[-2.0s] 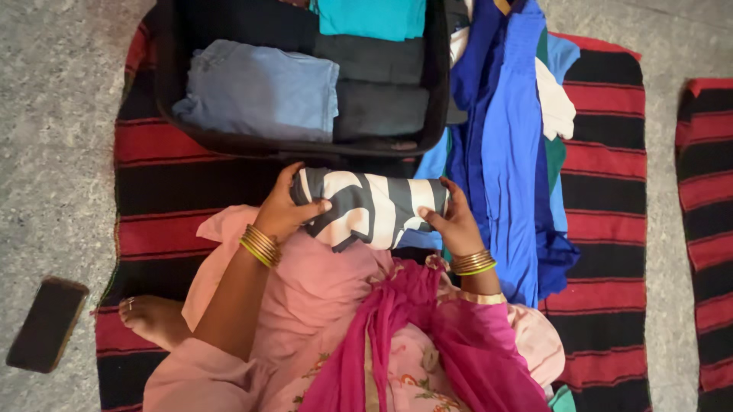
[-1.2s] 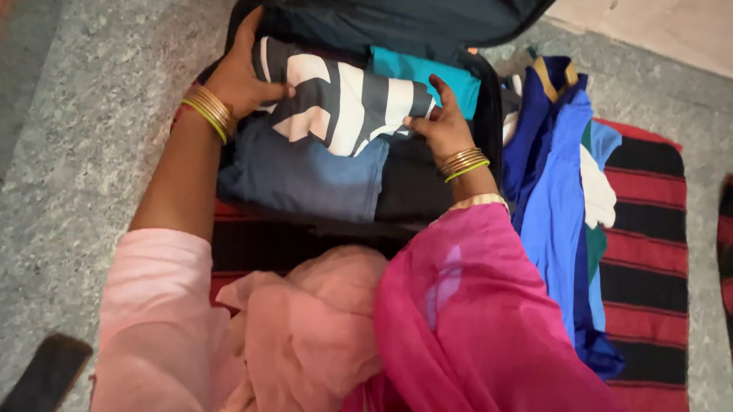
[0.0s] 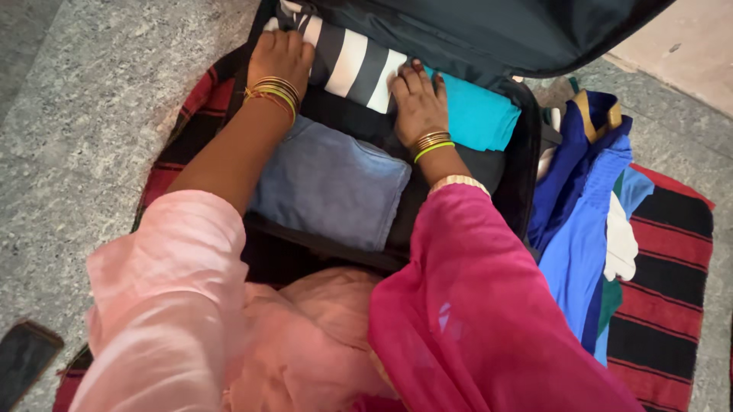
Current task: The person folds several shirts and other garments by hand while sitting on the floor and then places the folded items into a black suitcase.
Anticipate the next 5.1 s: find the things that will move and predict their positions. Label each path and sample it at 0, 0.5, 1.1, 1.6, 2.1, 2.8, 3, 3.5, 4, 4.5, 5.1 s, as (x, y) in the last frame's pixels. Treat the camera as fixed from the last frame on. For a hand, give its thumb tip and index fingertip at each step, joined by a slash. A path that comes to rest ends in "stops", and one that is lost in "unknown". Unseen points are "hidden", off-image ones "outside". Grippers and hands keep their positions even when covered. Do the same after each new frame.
grey and white patterned rolled garment: (340, 62) (345, 70) (343, 66) (348, 66) (353, 131) stops
left hand: (302, 62)/(299, 47) (344, 97)/(324, 34) (342, 86)/(317, 34) (341, 84)/(317, 32) (362, 175)/(352, 136) (425, 252)/(399, 206) (425, 251)/(401, 207) (420, 307)/(415, 288) (392, 329)/(393, 325) (434, 304)/(435, 299) (444, 348)/(449, 343)
right hand: (400, 101)/(392, 76) (350, 126)/(367, 81) (350, 122)/(365, 81) (372, 134)/(382, 92) (372, 258)/(394, 216) (384, 367)/(388, 329) (409, 394)/(407, 361) outside/(467, 404) (416, 410)/(418, 394) (505, 403)/(508, 397) (442, 404)/(443, 386)

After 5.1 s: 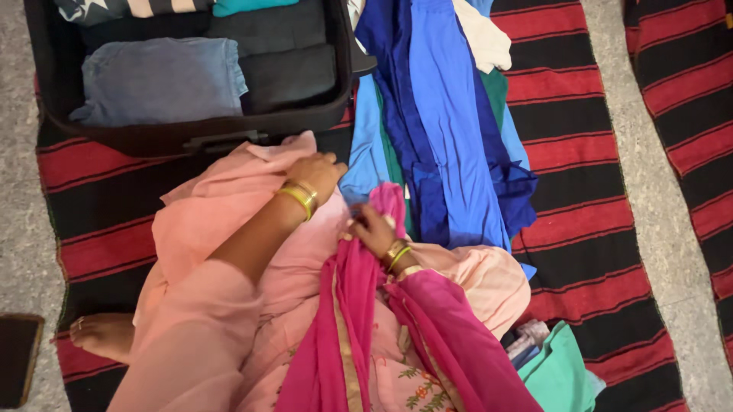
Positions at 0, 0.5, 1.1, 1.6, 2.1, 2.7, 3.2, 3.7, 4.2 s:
left hand: (331, 176)/(337, 171) (342, 162)/(341, 161) (340, 153)/(345, 134) (302, 158)/(298, 147) (153, 253)/(148, 257) (155, 257)/(159, 267) (104, 252)/(103, 249) (72, 261)/(73, 246) (94, 198)/(76, 177)
right hand: (354, 223)/(353, 211) (370, 206)/(366, 204) (416, 190)/(413, 186) (415, 196)/(416, 195) (357, 205)/(373, 200) (377, 189)/(386, 181) (358, 197)/(350, 184) (357, 187)/(347, 178) (364, 191)/(352, 149)

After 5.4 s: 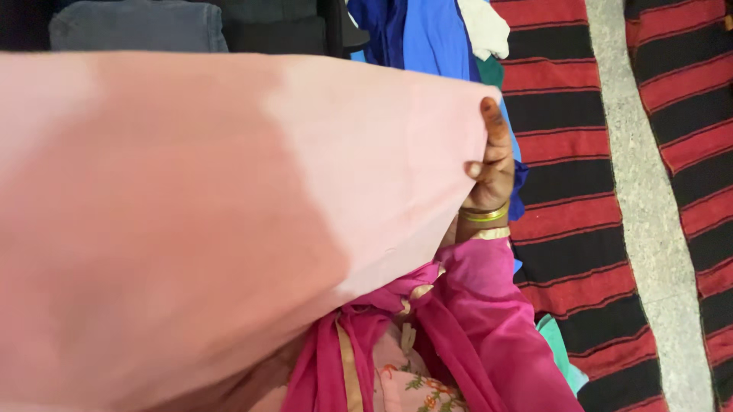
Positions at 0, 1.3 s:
left hand: (312, 158)/(311, 140) (217, 188)/(207, 168)
right hand: (463, 169)/(484, 104) (398, 168)/(410, 135)

